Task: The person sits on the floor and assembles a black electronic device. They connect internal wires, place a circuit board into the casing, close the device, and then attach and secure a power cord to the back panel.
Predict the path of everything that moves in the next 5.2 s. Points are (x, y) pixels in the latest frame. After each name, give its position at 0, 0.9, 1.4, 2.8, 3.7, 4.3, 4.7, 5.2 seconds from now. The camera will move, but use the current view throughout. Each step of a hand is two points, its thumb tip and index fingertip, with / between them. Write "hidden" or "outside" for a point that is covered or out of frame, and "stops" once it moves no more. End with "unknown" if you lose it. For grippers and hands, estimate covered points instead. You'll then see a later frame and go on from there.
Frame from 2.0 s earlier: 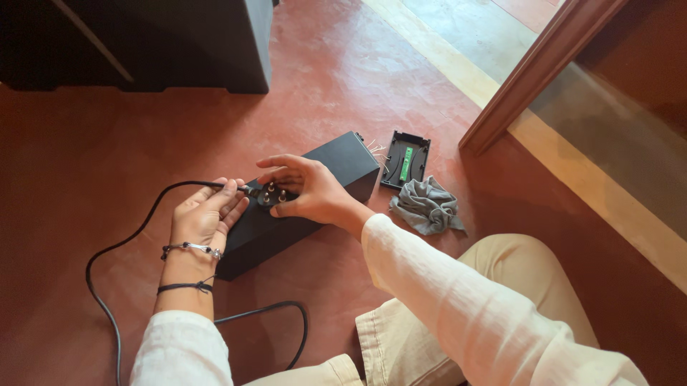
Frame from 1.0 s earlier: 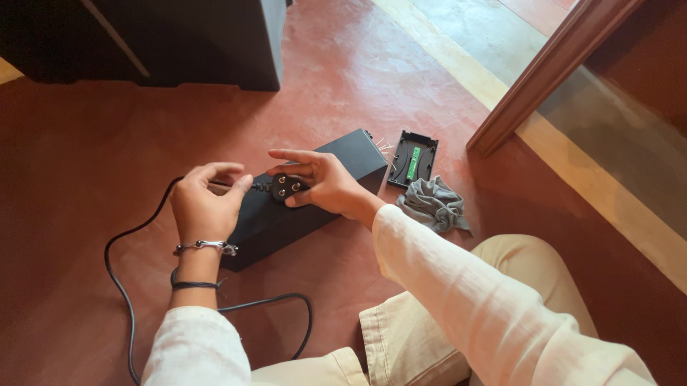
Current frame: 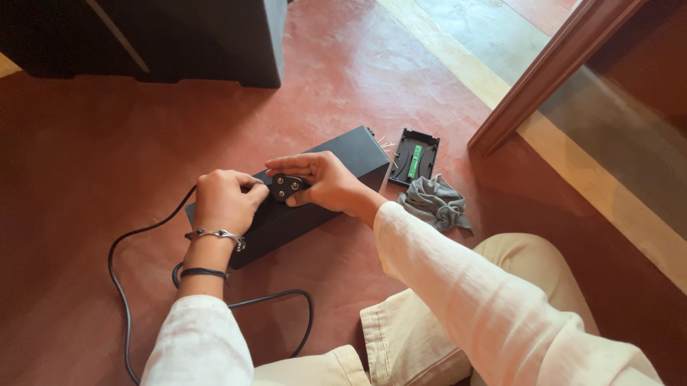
left hand: (263, 187)/(258, 181) (264, 188)/(257, 182) (275, 184)/(266, 179) (277, 185)/(269, 174) (284, 185)/(278, 175) (292, 185)/(280, 181) (253, 171)/(251, 159) (274, 187)/(273, 173)
right hand: (291, 206)/(268, 166) (295, 204)/(271, 167) (295, 202)/(273, 167) (287, 198)/(292, 180) (287, 202)/(287, 179) (285, 210)/(290, 183) stops

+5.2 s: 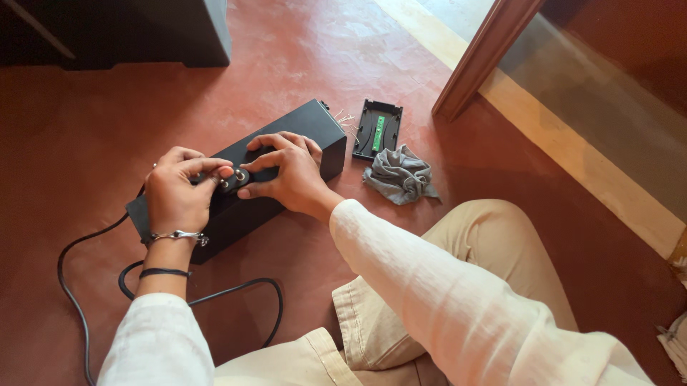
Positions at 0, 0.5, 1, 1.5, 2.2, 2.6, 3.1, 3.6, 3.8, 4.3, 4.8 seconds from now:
black three-pin plug with power cord: (234, 178) (236, 178) (237, 175) (240, 174) (238, 169) (243, 171) (245, 171) (240, 171) (239, 171) (246, 169) (246, 169)
left hand: (228, 173)/(225, 159) (223, 168)/(221, 162) (232, 185)/(227, 168) (236, 177)/(226, 171) (255, 173)/(240, 158) (255, 177)/(243, 163) (238, 190)/(238, 163) (241, 192)/(233, 189) (238, 186)/(218, 178) (237, 176)/(231, 171) (246, 176)/(243, 185)
right hand: (243, 199)/(246, 170) (246, 198)/(248, 170) (246, 198)/(249, 170) (247, 197)/(253, 170) (245, 191)/(255, 172) (251, 186)/(257, 168) (249, 191)/(260, 169) (252, 193)/(261, 168) (252, 193)/(261, 169) (251, 190)/(260, 168) (255, 185)/(260, 168)

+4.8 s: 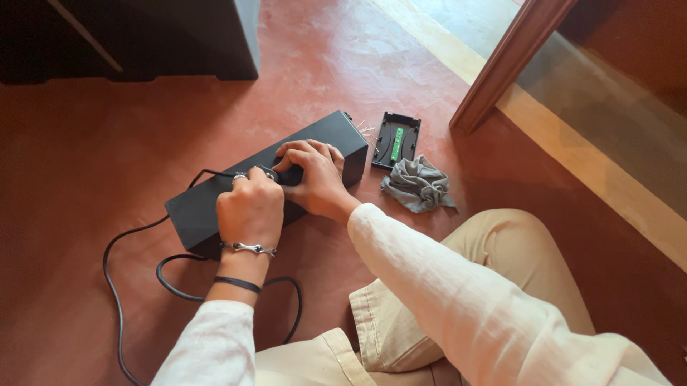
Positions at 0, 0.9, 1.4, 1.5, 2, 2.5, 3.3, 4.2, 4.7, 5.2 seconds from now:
black three-pin plug with power cord: (268, 175) (260, 177) (260, 178) (261, 179) (262, 178) (263, 180) (259, 179) (260, 187) (266, 176) (265, 177)
left hand: (268, 181)/(265, 190) (247, 172)/(244, 168) (252, 172)/(247, 171) (254, 173)/(246, 172) (257, 174)/(249, 174) (248, 182)/(252, 172) (268, 185)/(247, 175) (254, 192)/(262, 172) (261, 180)/(262, 169) (258, 177)/(259, 167)
right hand: (276, 190)/(281, 174) (271, 199)/(281, 175) (268, 200)/(279, 176) (268, 200)/(279, 176) (268, 200)/(280, 177) (270, 200)/(281, 177) (269, 200)/(277, 178) (287, 191)/(280, 190) (269, 176)/(287, 178) (277, 178)/(281, 174)

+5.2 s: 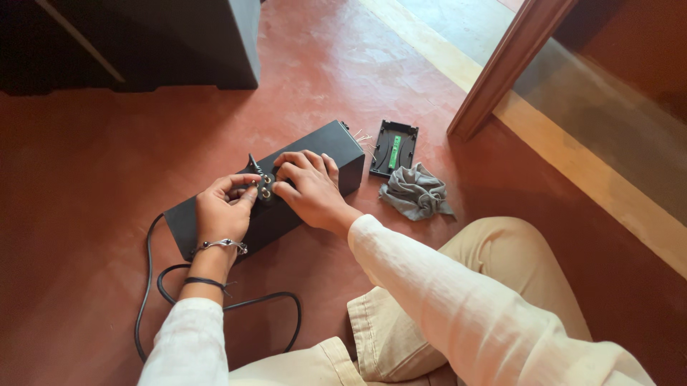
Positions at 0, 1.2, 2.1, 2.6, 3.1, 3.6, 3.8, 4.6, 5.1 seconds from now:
left hand: (257, 187)/(258, 177) (277, 195)/(250, 172) (276, 197)/(256, 174) (276, 199)/(256, 175) (276, 198)/(255, 176) (278, 201)/(255, 173) (275, 200)/(254, 173) (256, 183)/(249, 178) (259, 182)/(250, 172)
right hand: (276, 188)/(280, 185) (283, 180)/(279, 171) (280, 191)/(271, 175) (279, 186)/(273, 163) (268, 182)/(265, 170) (273, 192)/(271, 180) (270, 198)/(264, 182) (274, 205)/(271, 167) (273, 196)/(270, 168)

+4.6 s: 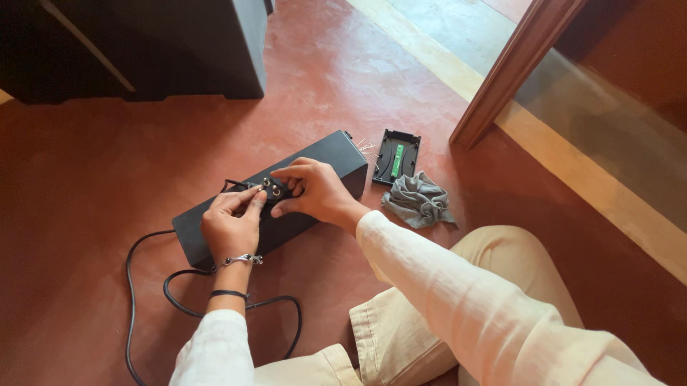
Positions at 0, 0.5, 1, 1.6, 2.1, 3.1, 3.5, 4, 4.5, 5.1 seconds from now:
black three-pin plug with power cord: (270, 190) (270, 187) (271, 183) (270, 181) (272, 180) (309, 169) stops
left hand: (262, 192)/(255, 187) (265, 192)/(256, 182) (240, 196)/(238, 196) (226, 202)/(221, 200) (233, 201)/(229, 203) (251, 204)/(242, 210) (250, 200)/(240, 210) (233, 212)/(227, 216) (234, 207)/(224, 215) (212, 219)/(205, 224)
right hand: (278, 214)/(276, 177) (278, 205)/(275, 178) (285, 190)/(273, 171) (286, 189)/(274, 170) (289, 189)/(280, 165) (294, 217)/(277, 193) stops

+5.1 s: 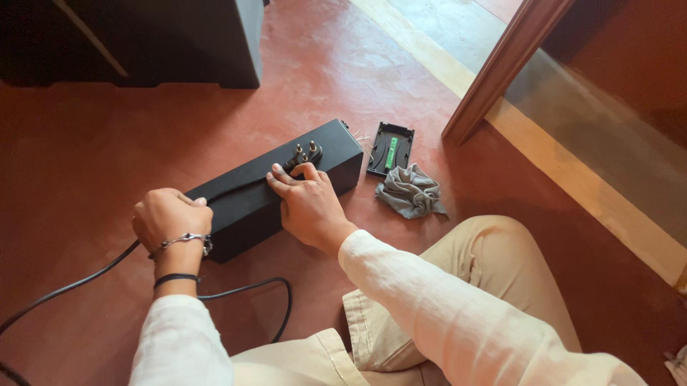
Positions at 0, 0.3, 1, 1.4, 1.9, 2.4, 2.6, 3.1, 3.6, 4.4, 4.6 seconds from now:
black three-pin plug with power cord: (306, 154) (307, 155) (305, 154) (315, 153) (360, 142) (355, 133) (356, 132) (357, 135) (360, 130) (364, 132) (373, 132)
left hand: (201, 202)/(193, 207) (193, 206)/(186, 212) (183, 207)/(171, 215) (189, 202)/(178, 213) (239, 194)/(239, 197) (240, 202)/(233, 205) (241, 200)/(229, 199) (244, 201)/(240, 199) (234, 182)/(235, 175) (219, 198)/(227, 192) (228, 198)/(234, 191)
right hand: (287, 203)/(270, 175) (289, 202)/(270, 174) (288, 205)/(270, 173) (283, 209)/(268, 169) (248, 189)/(247, 183) (248, 189)/(255, 187) (249, 183)/(255, 184) (251, 181)/(258, 180) (242, 188)/(245, 177) (243, 192)/(229, 168) (250, 196)/(229, 179)

